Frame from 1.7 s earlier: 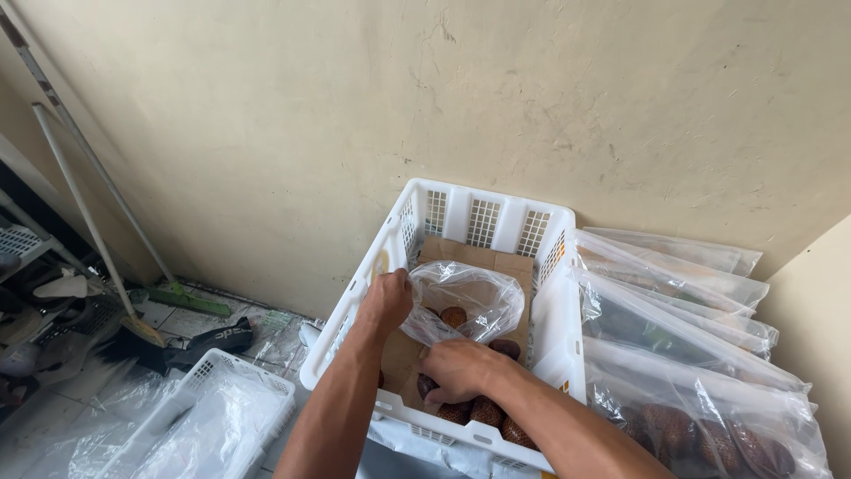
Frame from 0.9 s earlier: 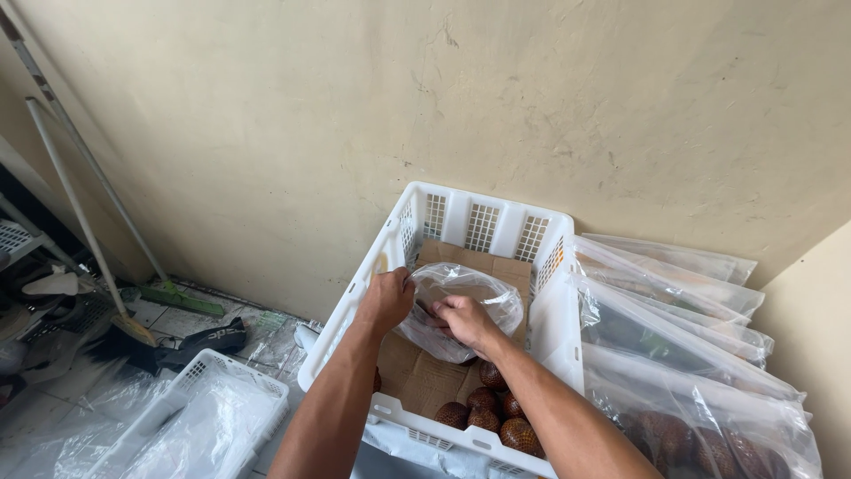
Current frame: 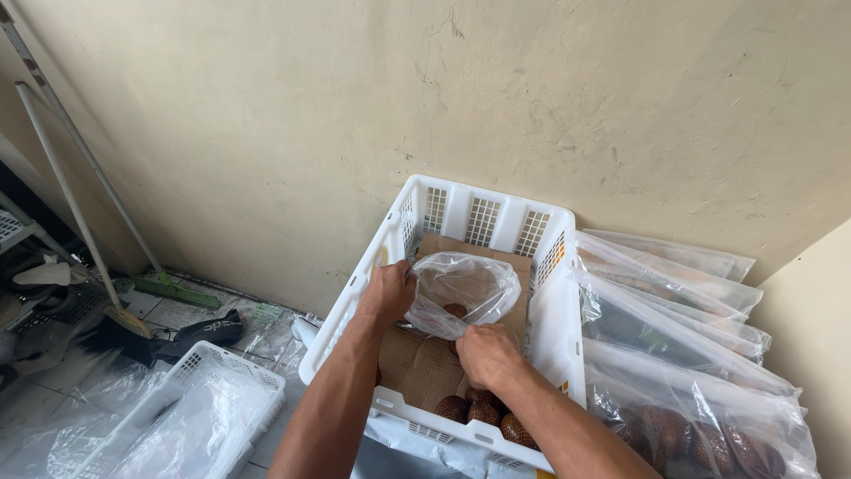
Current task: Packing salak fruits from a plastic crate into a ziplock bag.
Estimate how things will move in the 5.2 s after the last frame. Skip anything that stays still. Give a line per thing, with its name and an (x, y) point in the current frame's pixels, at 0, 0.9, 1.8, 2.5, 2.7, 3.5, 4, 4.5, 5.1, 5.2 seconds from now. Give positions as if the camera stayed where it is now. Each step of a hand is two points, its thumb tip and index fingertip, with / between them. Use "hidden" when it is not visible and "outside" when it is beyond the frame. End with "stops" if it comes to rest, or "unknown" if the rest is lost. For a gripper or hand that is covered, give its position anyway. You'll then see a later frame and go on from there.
reddish-brown salak fruit: (456, 347) (457, 297) hidden hidden hidden hidden hidden hidden hidden hidden
left hand: (411, 278)/(410, 279) (411, 276)/(410, 278) (405, 279)/(403, 283) (410, 285)/(407, 287) (410, 282)/(407, 284) (420, 279)/(407, 282) (407, 288)/(405, 266) (387, 285)/(380, 275) (396, 295)/(394, 279) (396, 301)/(392, 284)
right hand: (482, 365)/(484, 368) (456, 314)/(465, 289) (468, 355)/(486, 357) (493, 359)/(504, 355) (492, 332)/(509, 338) (486, 301)/(502, 297) (496, 289)/(493, 279) (518, 291)/(512, 281) (535, 290)/(526, 275) (534, 302)/(531, 284)

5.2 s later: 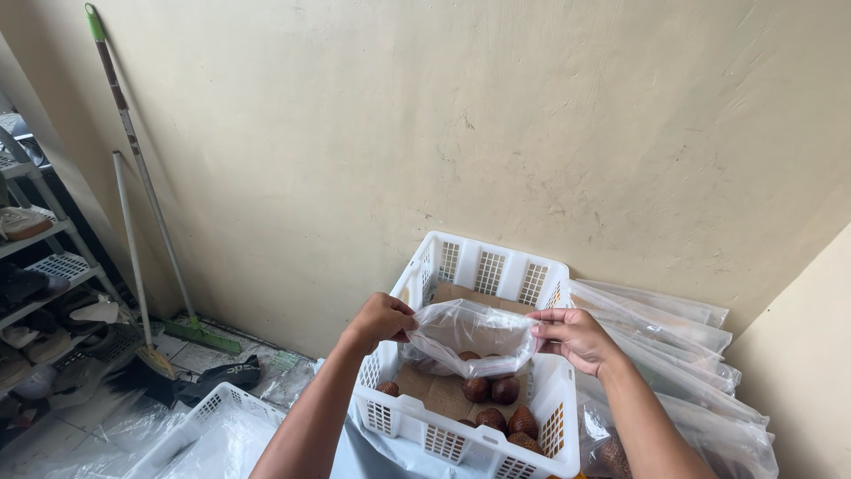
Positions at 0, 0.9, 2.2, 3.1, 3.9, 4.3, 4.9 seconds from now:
clear ziplock bag with red seal: (468, 338) (475, 342) (479, 334) (483, 332) (484, 326) (483, 328) (476, 328)
left hand: (418, 330)/(415, 317) (424, 314)/(420, 308) (430, 294)/(428, 294) (426, 293)/(422, 290) (439, 275)/(434, 286) (409, 274)/(409, 266) (384, 276)/(397, 276)
right hand: (530, 332)/(528, 319) (563, 334)/(556, 323) (568, 308)/(572, 321) (585, 319)/(581, 317) (589, 292)/(587, 300) (588, 306)/(596, 303) (609, 301)/(603, 301)

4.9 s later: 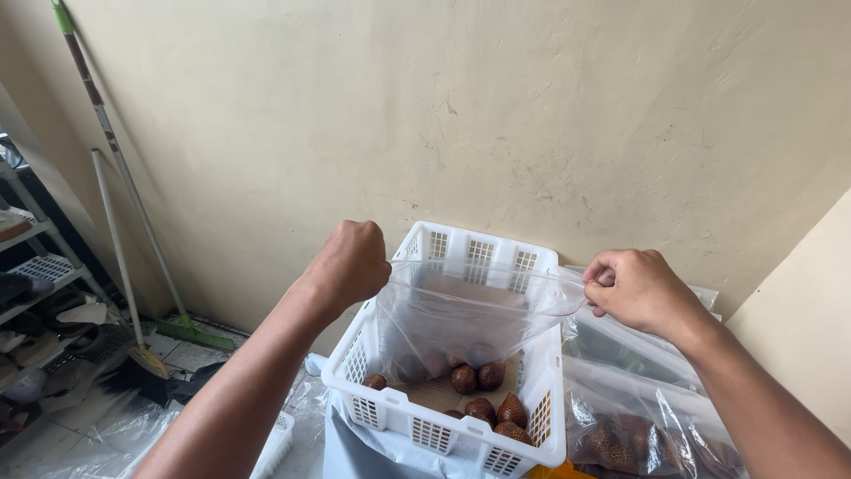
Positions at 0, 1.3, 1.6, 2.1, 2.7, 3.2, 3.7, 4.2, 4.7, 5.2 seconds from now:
clear ziplock bag with red seal: (459, 319) (460, 313) (453, 317) (487, 257) (684, 329) (668, 373) (680, 375) (672, 370) (671, 373) (683, 366)
left hand: (363, 268)/(377, 268) (402, 295)/(389, 272) (397, 305)/(396, 302) (390, 223)/(400, 236) (616, 252)/(617, 271) (581, 330)/(578, 337) (582, 301)/(593, 326) (579, 318)/(594, 341) (591, 337)/(602, 355) (610, 310)/(610, 297)
right hand: (594, 288)/(589, 288) (553, 312)/(574, 269) (517, 323)/(516, 311) (588, 272)/(586, 269) (794, 338)/(797, 341) (758, 397)/(749, 358) (800, 385)/(786, 380) (762, 405)/(750, 384) (772, 388)/(758, 382) (813, 351)/(821, 348)

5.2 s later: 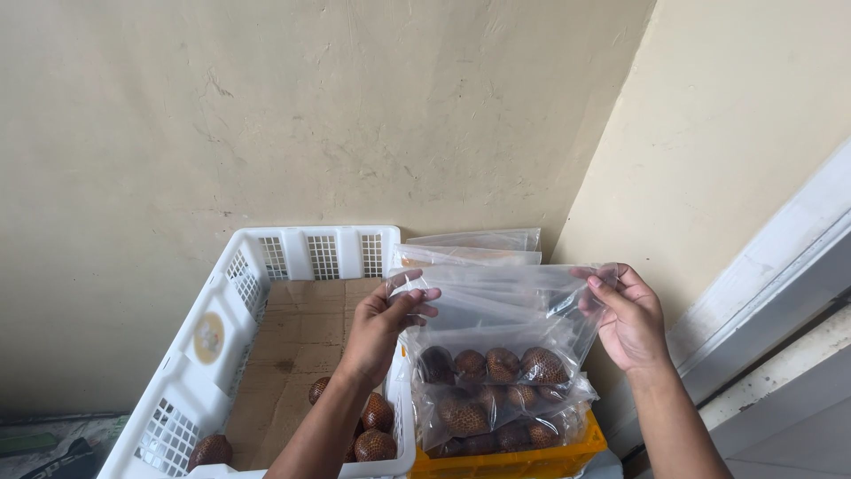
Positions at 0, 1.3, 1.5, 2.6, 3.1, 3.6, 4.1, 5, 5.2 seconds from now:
clear ziplock bag with red seal: (497, 326) (493, 273) (495, 267) (496, 291) (497, 311) (489, 327) (490, 329) (511, 331) (509, 344)
left hand: (418, 294)/(423, 276) (399, 210)/(398, 198) (397, 191)/(400, 184) (355, 215)/(360, 198) (332, 238)/(356, 248) (343, 287)/(343, 298) (381, 350)/(363, 309) (491, 327)/(469, 302) (502, 334)/(491, 305)
right hand: (592, 278)/(597, 273) (607, 219)/(624, 192) (610, 213)/(633, 183) (643, 203)/(638, 199) (663, 221)/(645, 208) (624, 256)/(615, 255) (636, 252)/(618, 236) (625, 285)/(626, 239) (558, 326)/(543, 266)

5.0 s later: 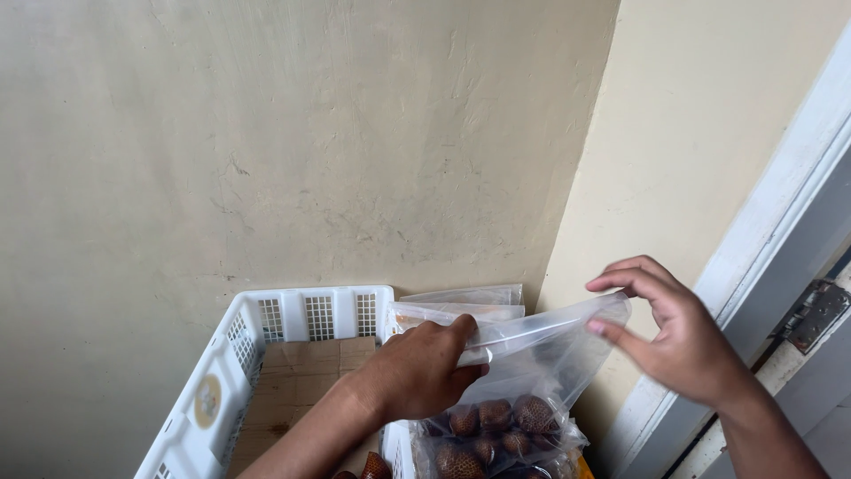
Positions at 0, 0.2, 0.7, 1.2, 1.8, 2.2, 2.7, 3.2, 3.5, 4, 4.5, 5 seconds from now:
clear ziplock bag with red seal: (503, 373) (501, 383) (492, 371) (493, 376) (491, 378) (489, 379) (488, 387) (485, 392) (486, 392) (485, 402) (482, 406) (479, 406)
left hand: (485, 370)/(465, 349) (495, 375)/(483, 351) (457, 336)/(435, 352) (456, 348)/(440, 329) (467, 358)/(435, 341) (415, 342)/(443, 338) (457, 358)/(446, 354) (469, 381)/(442, 355) (425, 377)/(448, 356) (450, 382)/(441, 373) (471, 404)/(449, 380) (450, 402)/(453, 398)
right hand: (592, 328)/(589, 290) (541, 364)/(525, 314) (535, 354)/(526, 316) (543, 336)/(542, 331) (530, 352)/(523, 324) (545, 329)/(532, 332) (532, 349)/(522, 342) (509, 390)/(516, 356) (548, 353)/(518, 352) (519, 375)/(518, 374) (506, 389)/(507, 370) (507, 400)/(488, 385)

